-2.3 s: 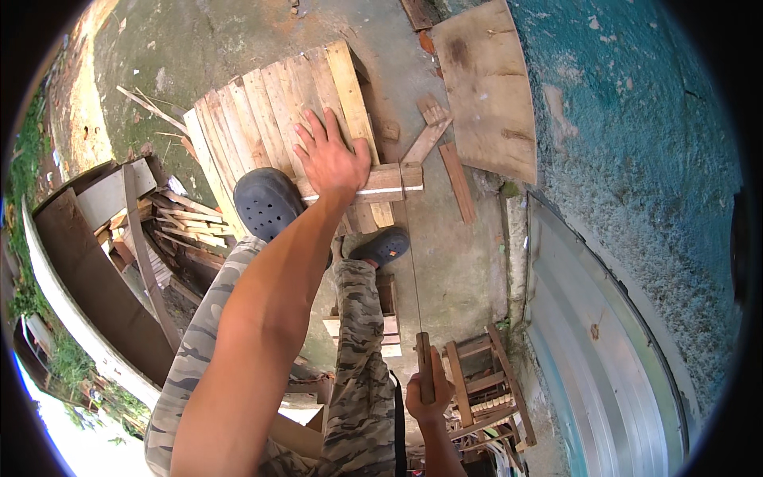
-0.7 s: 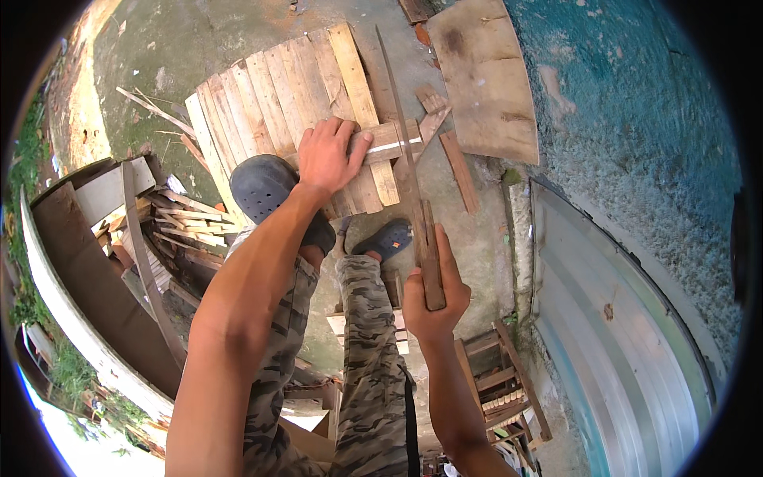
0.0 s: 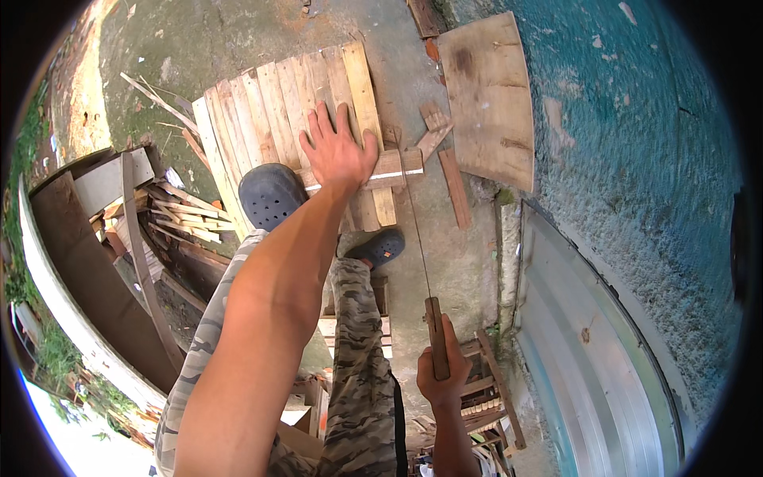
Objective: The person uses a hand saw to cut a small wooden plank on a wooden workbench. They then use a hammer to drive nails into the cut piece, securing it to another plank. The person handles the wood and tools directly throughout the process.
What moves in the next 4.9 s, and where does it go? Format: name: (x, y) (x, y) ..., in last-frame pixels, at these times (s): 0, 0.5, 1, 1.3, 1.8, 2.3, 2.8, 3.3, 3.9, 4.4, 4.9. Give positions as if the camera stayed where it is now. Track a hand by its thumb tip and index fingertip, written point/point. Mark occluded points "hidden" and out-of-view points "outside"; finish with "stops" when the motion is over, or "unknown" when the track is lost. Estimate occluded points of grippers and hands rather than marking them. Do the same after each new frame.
hand saw with wooden handle: (426, 274) (405, 183) (406, 193) (413, 273) (414, 246) (442, 223) (412, 224) (430, 225) (412, 215) (419, 259) (457, 285)
dark brown wooden plank: (354, 173) (355, 174) (353, 171) (354, 172) (352, 172) (340, 175) (325, 166) (321, 160) (332, 164) (320, 181) (375, 283)
left hand: (366, 134)/(339, 104) (364, 137)/(342, 106) (363, 136)/(341, 105) (365, 138)/(342, 105) (363, 137)/(342, 105) (357, 134)/(336, 103) (341, 123)/(327, 98) (338, 120)/(326, 98) (353, 125)/(347, 102) (381, 186)/(388, 157) (335, 218)/(335, 186)
right hand: (429, 352)/(444, 314) (409, 265)/(424, 221) (407, 261)/(423, 219) (419, 340)/(433, 301) (418, 290)/(432, 247) (434, 308)/(452, 275) (394, 323)/(420, 278) (411, 273)/(434, 226) (411, 262)/(422, 232) (430, 321)/(438, 290) (441, 335)/(461, 312)

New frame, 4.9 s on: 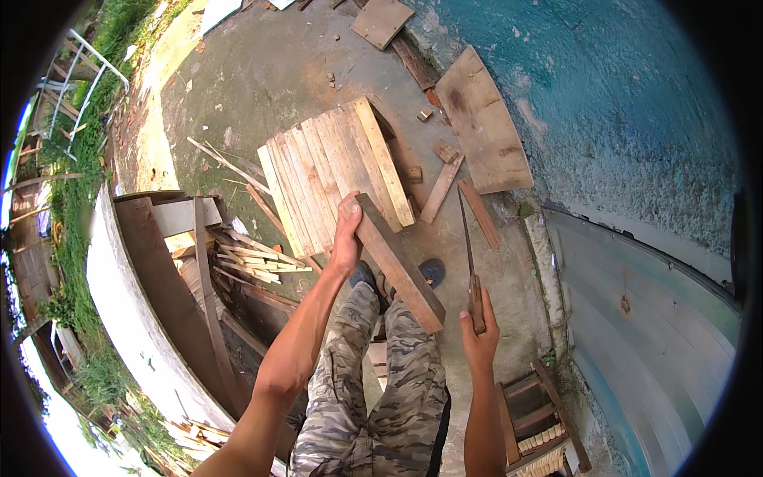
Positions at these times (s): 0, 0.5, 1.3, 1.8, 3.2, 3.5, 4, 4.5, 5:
hand saw with wooden handle: (470, 262) (321, 307) (268, 327) (372, 214) (424, 270) (434, 234) (468, 229) (461, 225) (458, 232)
dark brown wooden plank: (396, 262) (329, 319) (336, 335) (387, 221) (341, 263) (345, 267) (357, 260) (352, 256) (348, 270)
left hand: (356, 203)/(360, 191) (274, 294)/(296, 279) (296, 325)/(301, 320) (326, 267)/(329, 276) (312, 254)/(330, 241) (330, 261)/(333, 246) (353, 258)/(341, 242) (345, 255)/(337, 242) (342, 268)/(333, 258)
right hand: (464, 312)/(480, 289) (371, 347)/(392, 327) (383, 360)/(374, 341) (416, 261)/(419, 253) (419, 241)/(421, 233) (421, 242)/(422, 230) (472, 265)/(475, 259) (468, 227)/(474, 225) (421, 203)/(451, 195)

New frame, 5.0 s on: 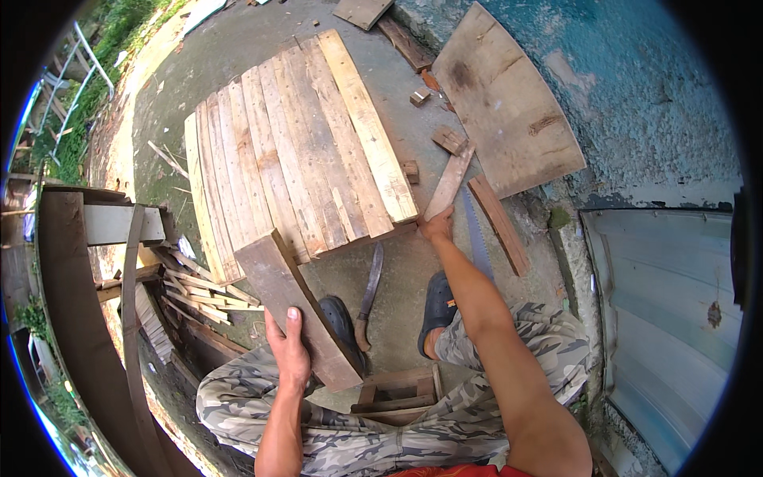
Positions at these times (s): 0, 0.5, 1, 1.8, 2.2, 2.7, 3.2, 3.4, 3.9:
dark brown wooden plank: (300, 310) (309, 308) (300, 306) (323, 277) (316, 277) (303, 277) (309, 285) stops
pale whitish-brown wooden plank: (448, 182) (454, 220) (434, 286) (377, 465) hidden hidden hidden hidden hidden
left hand: (288, 307)/(278, 290) (285, 311)/(283, 289) (250, 307)/(282, 288) (290, 302)/(293, 267) (283, 303)/(281, 268) (267, 303)/(269, 269) (284, 311)/(277, 277) (286, 316)/(277, 282) (294, 328)/(280, 285)
right hand: (417, 217)/(456, 207) (448, 192)/(445, 196) (434, 260)/(468, 237) (486, 242)/(537, 202) (377, 337)/(415, 276) (348, 365)/(355, 304) (350, 363)/(358, 302) (350, 370)/(359, 305) (352, 377)/(363, 309)

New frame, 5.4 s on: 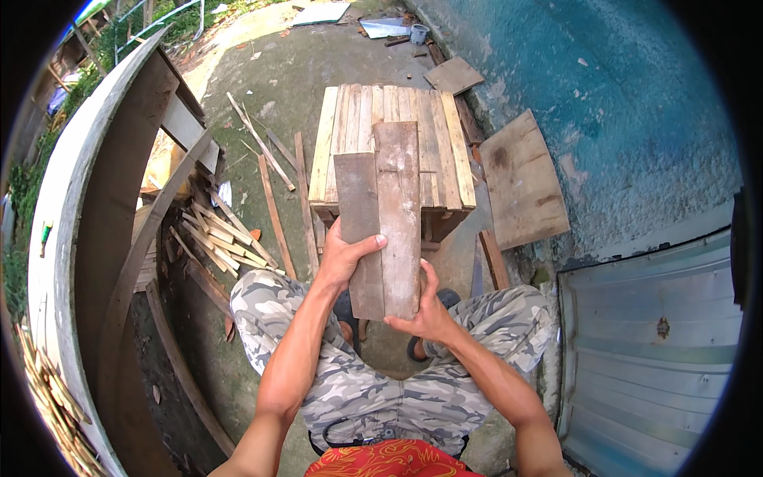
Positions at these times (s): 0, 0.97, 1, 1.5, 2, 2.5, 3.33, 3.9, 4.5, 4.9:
dark brown wooden plank: (361, 235) (378, 293) (380, 295) (405, 299) stops
pale whitish-brown wooden plank: (399, 219) (448, 212) (449, 211) (387, 205) (121, 307) (226, 275) (263, 261) (393, 183) (436, 186) (442, 184)
claw hammer with green and yellow handle: (46, 236) (46, 236) (46, 236) (46, 236) (46, 236) (44, 233) (406, 188) (524, 208) (533, 239) (531, 265)
left hand: (385, 238)/(371, 213) (400, 283)/(385, 270) (404, 290)/(389, 275) (347, 232)/(348, 237) (121, 293)/(121, 282) (232, 289)/(214, 269) (258, 255)/(270, 245) (390, 233)/(355, 186) (433, 196)/(426, 167) (445, 177)/(443, 170)
right hand: (387, 319)/(423, 257) (443, 254)/(461, 232) (445, 252)/(463, 230) (407, 256)/(417, 222) (103, 261)/(107, 248) (57, 213)/(58, 202) (427, 149)/(441, 141) (549, 225)/(544, 216) (555, 260)/(543, 256) (515, 288)/(518, 264)

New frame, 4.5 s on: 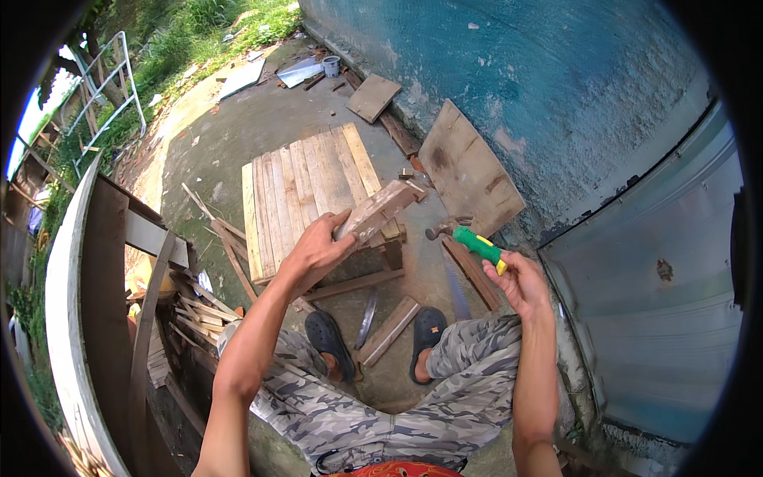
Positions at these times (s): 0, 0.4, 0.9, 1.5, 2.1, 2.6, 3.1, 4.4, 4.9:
claw hammer with green and yellow handle: (472, 242) (480, 269) (442, 235) (461, 199) (401, 203) (403, 198) (404, 178) (423, 197) (489, 219)
left hand: (355, 239)/(345, 211) (363, 215)/(364, 206) (372, 233)/(351, 214) (374, 235)/(358, 217) (372, 228)/(356, 213) (372, 226)/(357, 211) (374, 226)/(360, 209) (372, 229)/(359, 211) (373, 246)/(369, 213)
right hand: (506, 254)/(493, 254) (471, 298)/(469, 271) (433, 244)/(439, 236) (429, 214)/(442, 202) (406, 217)/(418, 212) (407, 207)/(419, 205) (405, 190)/(419, 193) (418, 214)/(423, 220) (474, 226)/(474, 234)

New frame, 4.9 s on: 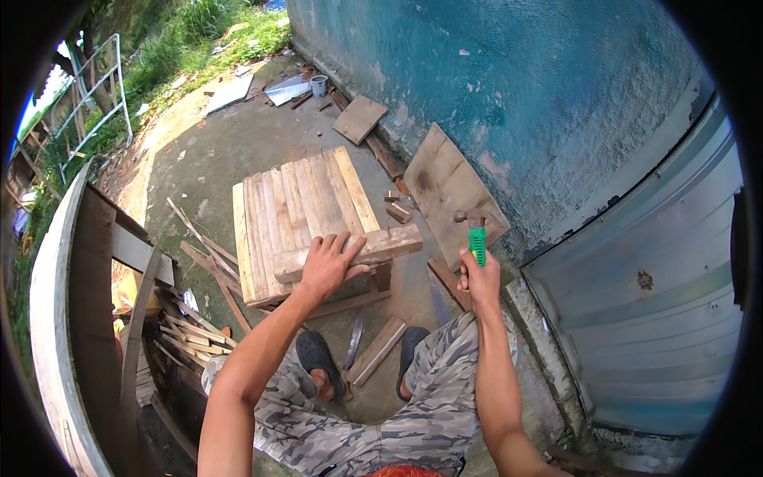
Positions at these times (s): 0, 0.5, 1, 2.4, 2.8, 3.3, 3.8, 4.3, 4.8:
pale whitish-brown wooden plank: (349, 253) (348, 255) (339, 247) (337, 252) (339, 249) (341, 250) (346, 246) (337, 246) (329, 258)
claw hammer with green and yellow handle: (477, 242) (444, 239) (453, 229) (370, 203) (377, 206) (367, 204) (376, 205) (366, 218) (353, 217)
left hand: (363, 269)/(360, 237) (364, 270)/(345, 241) (363, 259)/(347, 227) (365, 233)/(356, 223) (366, 232)/(357, 228) (377, 221)/(368, 210) (383, 220)/(371, 216) (377, 223)/(367, 214) (368, 222)/(359, 223)
right hand: (462, 249)/(462, 256) (438, 240)/(438, 249) (446, 233)/(447, 238) (384, 151)/(366, 203) (383, 164)/(380, 202) (354, 175)/(378, 208) (442, 105)/(410, 114) (405, 95)/(377, 80) (326, 122)/(314, 102)

